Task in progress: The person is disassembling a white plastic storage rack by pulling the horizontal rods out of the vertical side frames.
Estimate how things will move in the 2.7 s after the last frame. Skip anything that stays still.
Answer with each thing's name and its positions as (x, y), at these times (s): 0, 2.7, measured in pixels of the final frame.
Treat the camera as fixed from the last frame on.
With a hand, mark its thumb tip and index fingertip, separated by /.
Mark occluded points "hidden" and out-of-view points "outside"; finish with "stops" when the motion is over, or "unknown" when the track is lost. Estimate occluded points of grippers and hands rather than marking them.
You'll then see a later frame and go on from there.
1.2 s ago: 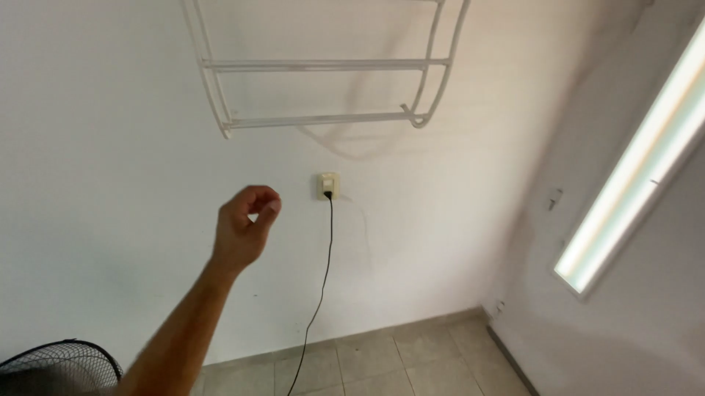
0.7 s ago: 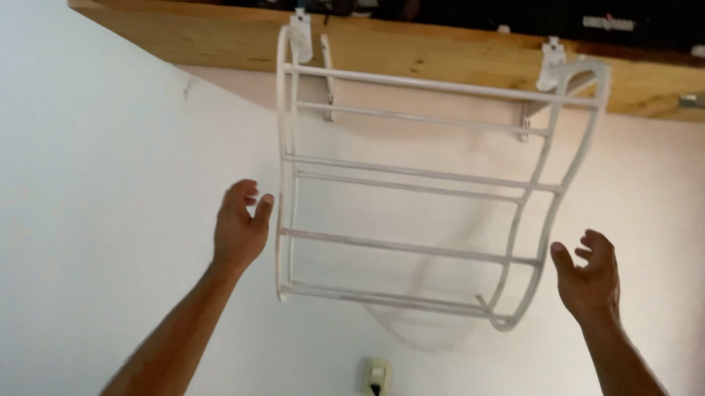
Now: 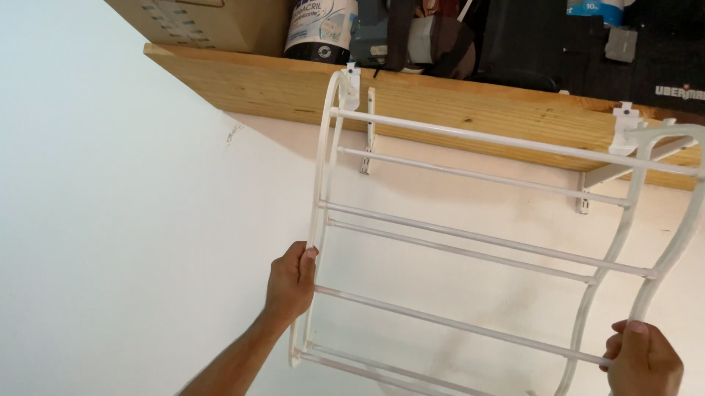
right hand: (639, 329)/(611, 338) outside

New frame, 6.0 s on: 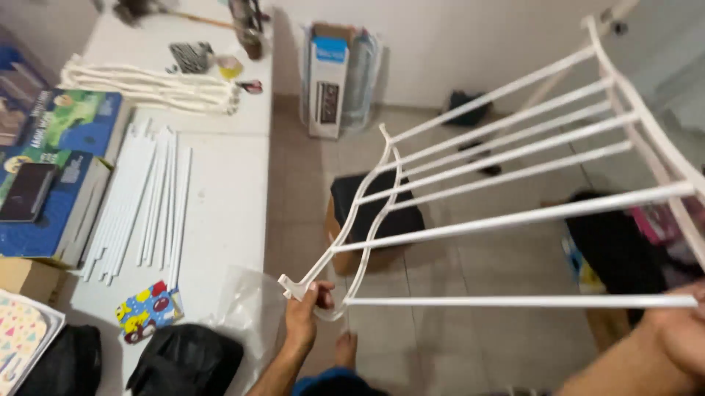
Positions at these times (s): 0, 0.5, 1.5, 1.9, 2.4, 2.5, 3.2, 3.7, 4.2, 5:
white plastic storage rack: (496, 192) (361, 112) (94, 48) (109, 50) (152, 15) (150, 4) (142, 82) (213, 104) (194, 56) (180, 36)
left hand: (313, 280)/(329, 283) (278, 221)/(292, 238) (180, 72)/(199, 118) outside/(242, 5) outside outside (286, 196)/(258, 191) (202, 155)/(221, 167) (203, 154)/(218, 170) (225, 142)/(229, 148)

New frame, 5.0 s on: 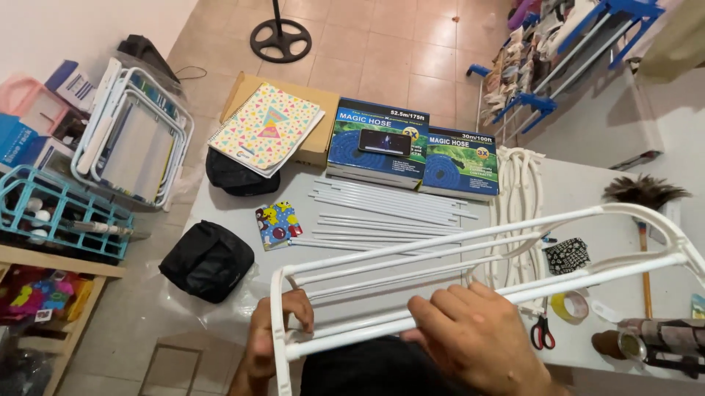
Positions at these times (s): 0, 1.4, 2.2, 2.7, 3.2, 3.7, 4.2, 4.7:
white plastic storage rack: (446, 286) (472, 324) (460, 334) (462, 334) (458, 336) (453, 344) (457, 355) (457, 351)
left hand: (262, 340)/(303, 328) (316, 376)/(309, 380) (298, 375)/(291, 381) (276, 383)/(290, 384) (288, 323)/(303, 271) (300, 326)/(292, 325) (305, 331)/(297, 326) (284, 322)/(276, 328)
right hand: (398, 333)/(422, 318) (418, 392)/(454, 386) outside/(442, 395) (427, 391)/(446, 378) (404, 313)/(413, 291) (377, 322)/(410, 325) (371, 320)/(406, 354) (377, 354)/(395, 335)

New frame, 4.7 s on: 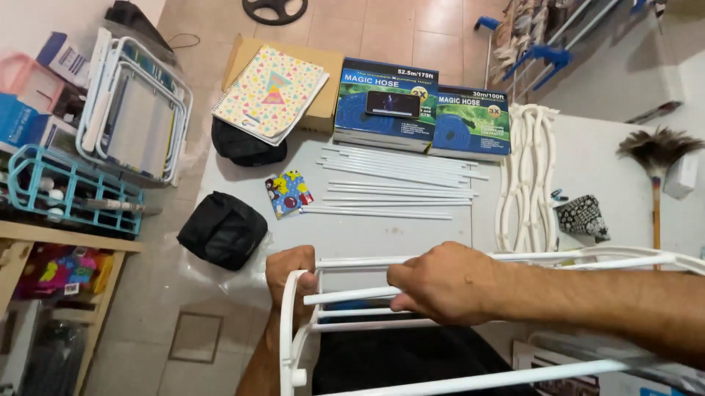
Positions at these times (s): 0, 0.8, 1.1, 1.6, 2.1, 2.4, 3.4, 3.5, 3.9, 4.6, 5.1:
white plastic storage rack: (474, 308) (471, 301) (474, 296) (464, 278) (490, 283) (490, 294) (494, 299) (492, 298) (487, 297) (490, 299) (492, 301)
left hand: (307, 286)/(298, 293) (308, 273)/(307, 272) (315, 247)/(315, 249) (328, 241)/(329, 251) (338, 245)/(330, 260) (335, 255)/(322, 270) (327, 263)/(334, 274) (327, 259)/(330, 270) (335, 261)/(326, 272) (343, 260)/(326, 270) (329, 269)/(323, 270)
right hand: (395, 314)/(411, 296) (626, 269)/(629, 226) outside/(673, 268) (585, 306)/(581, 312) (469, 326)/(467, 322) (456, 337)/(460, 338) (332, 258)/(357, 276) (332, 260)/(354, 276) (332, 265)/(354, 269) (337, 263)/(363, 268) (326, 263)/(348, 275)

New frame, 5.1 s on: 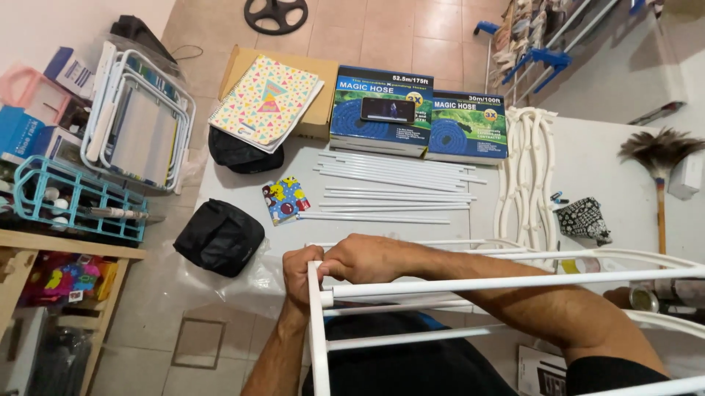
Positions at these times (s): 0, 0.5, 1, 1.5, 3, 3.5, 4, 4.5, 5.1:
white plastic storage rack: (485, 306) (467, 295) (454, 239) (456, 256) (459, 268) (466, 264) (477, 298) (463, 337) (453, 305)
left hand: (320, 273)/(316, 275) (295, 260)/(299, 273) (291, 245)/(295, 225) (318, 295)/(318, 297) (309, 283)/(311, 292) (321, 282)/(325, 284) (312, 324)/(335, 308) (314, 278)/(317, 264) (307, 260)/(305, 274)
right hand: (317, 267)/(341, 279) (363, 284)/(349, 262) (380, 280)/(397, 275) (353, 298)/(371, 301) (372, 326)/(392, 300) (381, 305)/(383, 287) (329, 274)/(334, 279) (328, 277)/(330, 286) (314, 277)/(333, 285)

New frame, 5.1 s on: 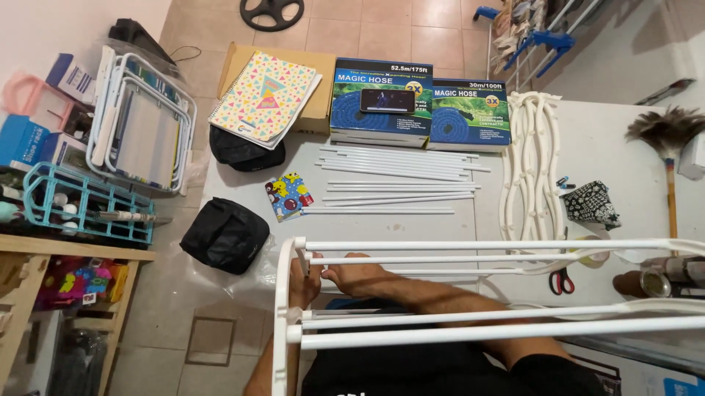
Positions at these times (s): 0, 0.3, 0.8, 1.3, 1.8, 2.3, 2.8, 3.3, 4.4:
white plastic storage rack: (463, 295) (491, 308) (486, 217) (491, 214) (488, 240) (453, 207) (442, 210) (463, 220) (455, 213)
left hand: (315, 254)/(313, 267) (331, 248)/(324, 268) (335, 206)/(335, 218) (314, 200)/(312, 222) (315, 222)/(311, 243) (292, 227)/(295, 238) (298, 243)/(300, 253) (288, 262)/(296, 246) (309, 269)/(307, 277)
right hand: (322, 270)/(341, 278) (341, 268)/(351, 279) (335, 229)/(359, 235) (326, 217)/(340, 231) (335, 235)/(355, 236) (304, 251)/(330, 256) (332, 260)/(334, 249) (326, 276)/(343, 285) (332, 278)/(348, 294)

